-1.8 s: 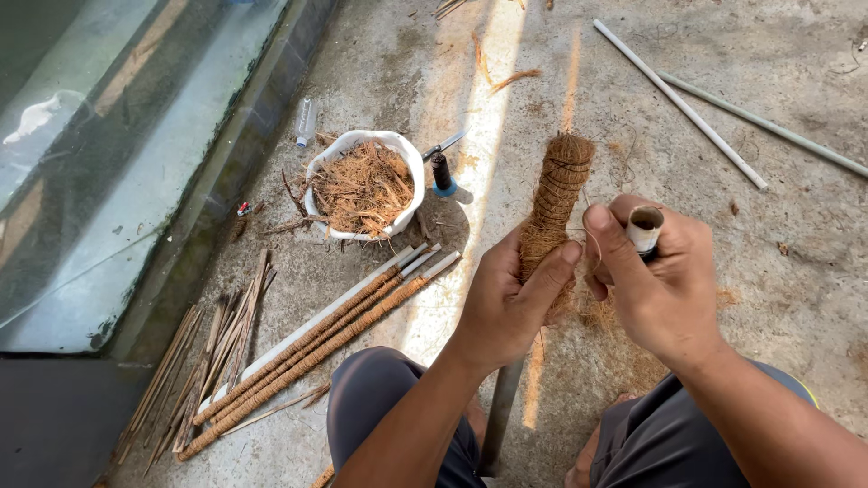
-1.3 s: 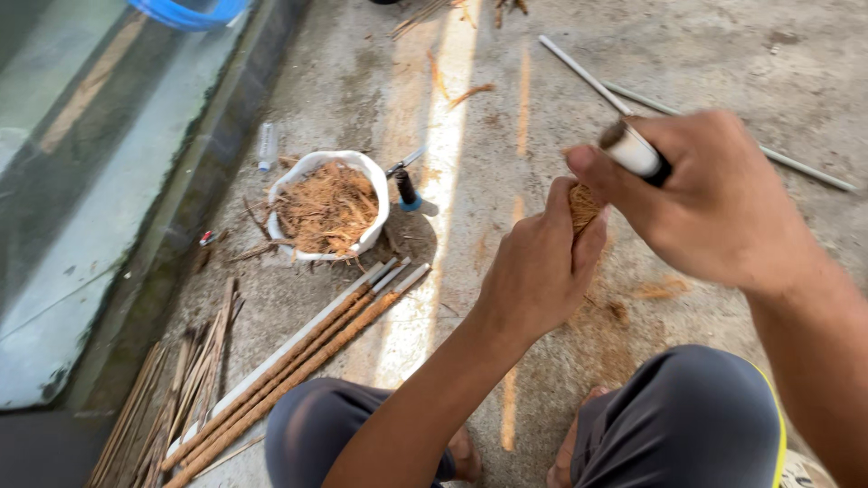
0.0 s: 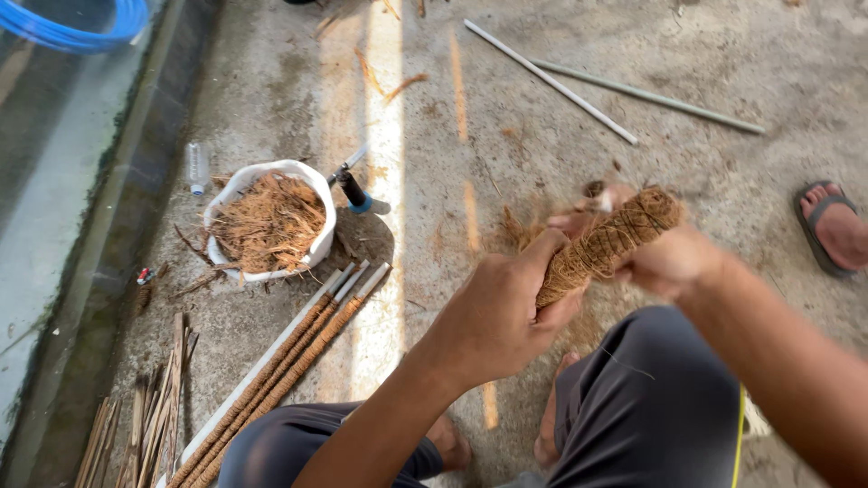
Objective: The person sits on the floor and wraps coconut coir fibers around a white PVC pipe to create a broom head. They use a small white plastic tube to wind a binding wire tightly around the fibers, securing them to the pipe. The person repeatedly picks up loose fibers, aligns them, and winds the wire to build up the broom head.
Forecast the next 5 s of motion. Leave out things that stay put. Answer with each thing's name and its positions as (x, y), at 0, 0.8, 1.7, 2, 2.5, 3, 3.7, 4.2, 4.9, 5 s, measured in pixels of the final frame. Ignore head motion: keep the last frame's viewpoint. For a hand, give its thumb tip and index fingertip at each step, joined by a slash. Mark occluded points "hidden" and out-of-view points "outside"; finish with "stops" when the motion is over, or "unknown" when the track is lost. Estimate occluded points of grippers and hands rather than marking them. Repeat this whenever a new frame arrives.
PVC pipe partly wrapped in coir: (563, 275) (556, 365) (534, 345) (520, 344) (512, 332) (516, 337) (529, 295) (527, 325) stops
small white tube with binding wire: (601, 201) (496, 296) (465, 265) (446, 263) (442, 258) (447, 266) (480, 241) (474, 240) (469, 248) (469, 248)
left hand: (579, 294)/(573, 263) (570, 354)/(582, 355) (512, 321)/(528, 346) (541, 342)/(508, 323) (512, 304)/(498, 310) (503, 307)/(526, 317) (534, 302)/(490, 276) (500, 312)/(513, 290) (474, 313)/(508, 310) (469, 315)/(501, 310)
right hand: (580, 229)/(610, 249) (502, 320)/(547, 312) (486, 265)/(504, 262) (479, 261)/(485, 258) (479, 257)/(482, 257) (484, 265)/(490, 267) (505, 249)/(513, 244) (503, 241)/(514, 244) (496, 247)/(509, 255) (498, 248)/(509, 255)

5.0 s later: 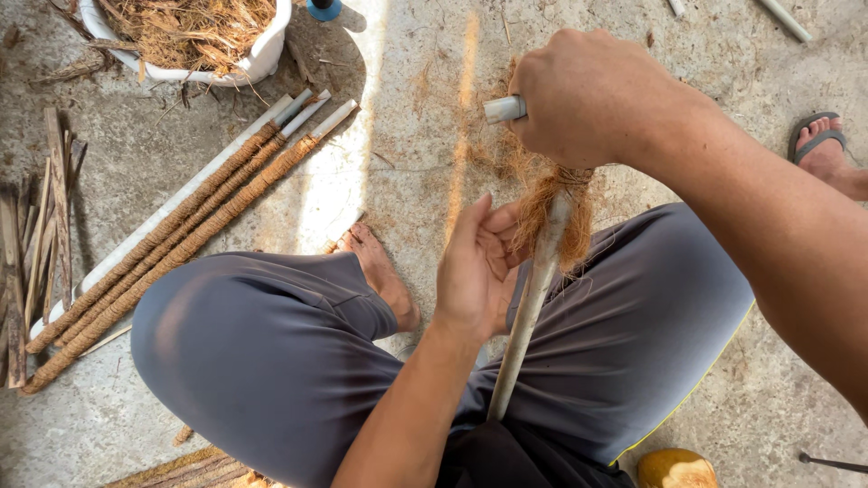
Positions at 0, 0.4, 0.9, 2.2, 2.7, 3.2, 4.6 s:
PVC pipe partly wrapped in coir: (556, 224) (557, 236) (566, 239) (566, 214) (562, 222) (566, 226) outside
small white tube with binding wire: (507, 108) (495, 124) (503, 123) (508, 107) (510, 107) (513, 104) hidden
left hand: (494, 202)/(536, 204) (545, 211)/(579, 201) (572, 214)/(534, 192) (561, 198)/(549, 193) (545, 187)/(541, 173) (545, 181)/(536, 177) outside
right hand: (550, 118)/(559, 131) (536, 131)/(549, 143) (541, 131)/(552, 141) (538, 125)/(553, 123) (542, 124)/(556, 125) (533, 120)/(555, 118) (662, 29)/(638, 82)

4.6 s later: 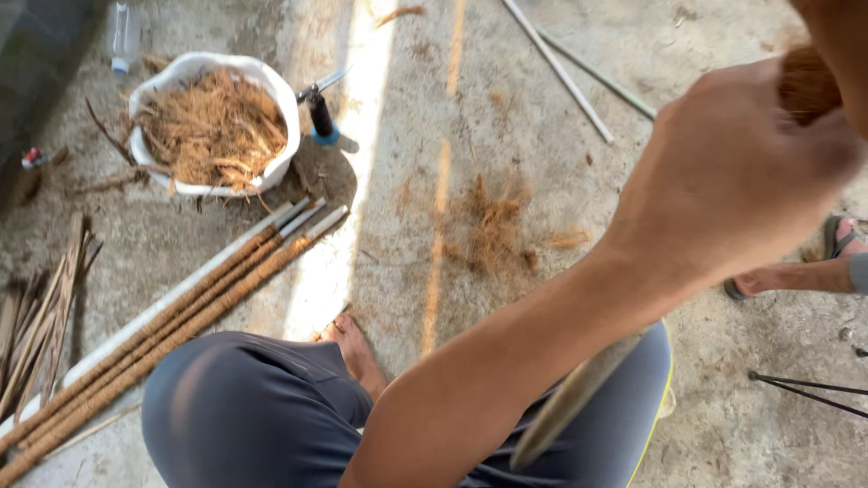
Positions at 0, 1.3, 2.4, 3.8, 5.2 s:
PVC pipe partly wrapped in coir: (705, 230) (534, 202) (459, 248) (502, 310) (477, 200)
small white tube with binding wire: hidden (682, 245) (557, 308) (572, 293) (529, 182)
left hand: outside/(814, 174) (613, 195)/(577, 193) (544, 261)/(507, 251) (540, 318)/(540, 322) (496, 198)/(493, 206)
right hand: (543, 134)/(539, 166) (630, 218)/(617, 246) (535, 278)/(567, 290) (530, 298)/(545, 326) (510, 178)/(512, 198)

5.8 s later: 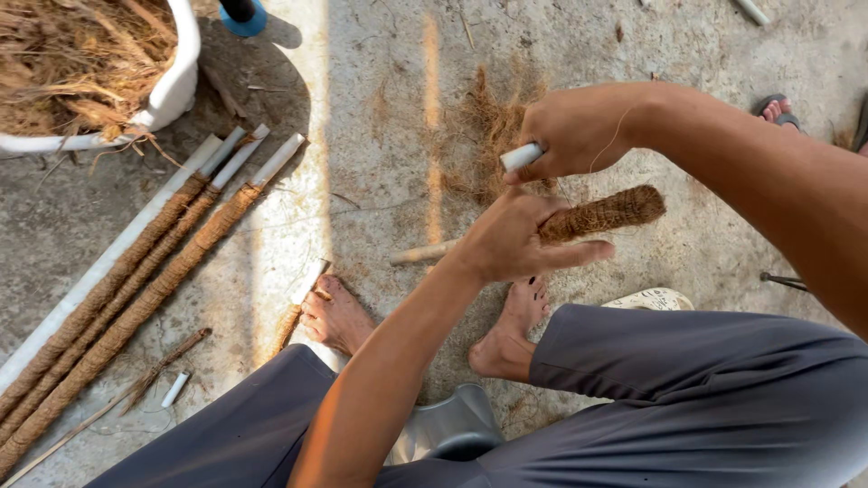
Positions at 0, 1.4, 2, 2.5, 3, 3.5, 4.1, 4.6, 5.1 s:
PVC pipe partly wrapped in coir: (542, 230) (547, 213) (543, 209) (551, 219) (552, 224) (543, 172) (535, 195) (553, 210) (567, 227)
small white tube with binding wire: (522, 157) (600, 280) (634, 304) (635, 169) (541, 121) (432, 216) (647, 242) (627, 131) (480, 153)
left hand: (592, 257)/(562, 249) (591, 222)/(589, 196) (587, 217)/(579, 198) (586, 243)/(575, 236) (597, 237)/(576, 239) (532, 183)/(534, 173) (575, 198)/(560, 196) (583, 229)/(577, 224) (593, 239)/(600, 217)
right hand: (515, 183)/(558, 188) (557, 240)/(570, 285) (589, 258)/(597, 312) (592, 185)/(605, 224) (522, 153)/(572, 161) (468, 194)/(491, 186) (613, 202)/(588, 237) (585, 136)/(600, 177) (480, 167)/(528, 175)

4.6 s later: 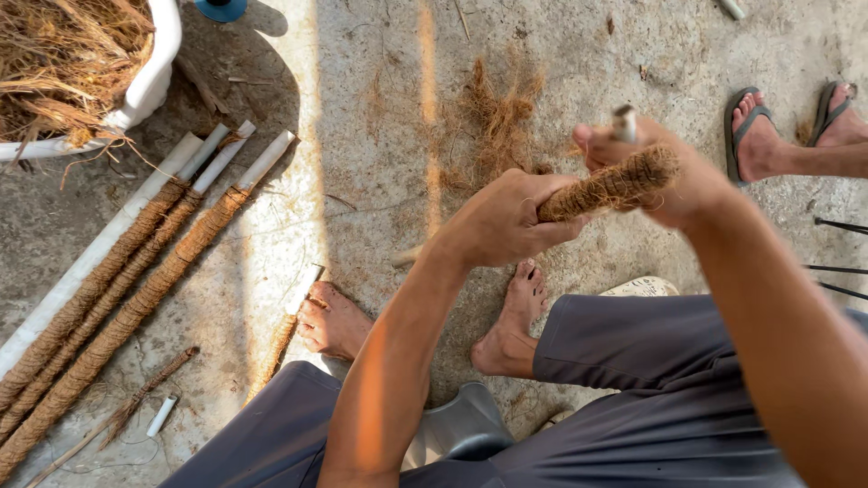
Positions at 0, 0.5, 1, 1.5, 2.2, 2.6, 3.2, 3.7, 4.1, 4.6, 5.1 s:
PVC pipe partly wrapped in coir: (549, 209) (561, 225) (551, 200) (556, 203) (559, 223) (562, 197) (563, 211) (565, 213) (555, 202) (570, 223) (492, 158)
small white tube with binding wire: (624, 126) (475, 150) (551, 310) (670, 289) (568, 119) (486, 228) (585, 302) (673, 240) (647, 154) (564, 118) (539, 214)
left hand: (583, 229)/(574, 224) (589, 238)/(594, 214) (599, 218)/(588, 199) (593, 227)/(592, 191) (594, 249)/(590, 212) (573, 222)/(571, 213) (596, 230)/(586, 210) (594, 238)/(596, 218) (602, 236)/(592, 234) (601, 246)/(600, 229) (533, 154)/(514, 172)
right hand: (580, 131)/(595, 173) (475, 165)/(526, 173) (531, 291)/(561, 296) (652, 242)/(625, 287) (537, 150)/(583, 168) (515, 224)/(537, 222) (551, 268)/(585, 305) (665, 215)/(641, 263) (627, 141)/(617, 181) (546, 149)/(566, 162) (499, 190)/(502, 211)

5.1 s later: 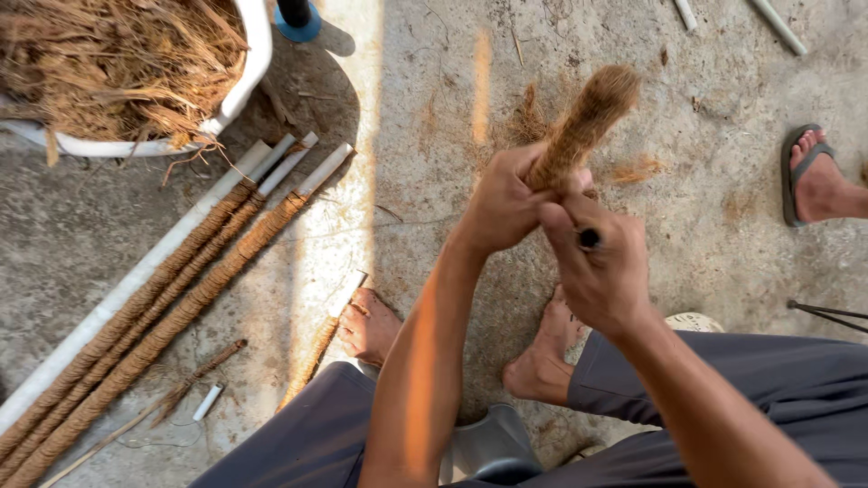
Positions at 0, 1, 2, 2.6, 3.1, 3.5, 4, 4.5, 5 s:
PVC pipe partly wrapped in coir: (542, 180) (545, 197) (634, 394) (490, 296) (511, 329) (512, 309) (519, 331) (524, 318) (512, 311)
small white tube with binding wire: (589, 240) (600, 216) (649, 260) (532, 249) (562, 241) (560, 242) (570, 233) (581, 231) (570, 237)
left hand: (585, 180)/(563, 195) (558, 201)/(553, 126) outside/(687, 241) (465, 249)/(509, 230) (497, 237)/(538, 218) (537, 264)/(523, 272) (485, 248)/(529, 290) (500, 267)/(532, 292) (485, 246)/(521, 283)
right hand: (550, 214)/(550, 234) (553, 208)/(547, 204) (592, 295)/(612, 327) (504, 259)/(479, 258) (523, 265)/(521, 292) (525, 249)/(514, 279) (533, 255)/(530, 287) (541, 252)/(557, 289) (532, 257)/(534, 285)

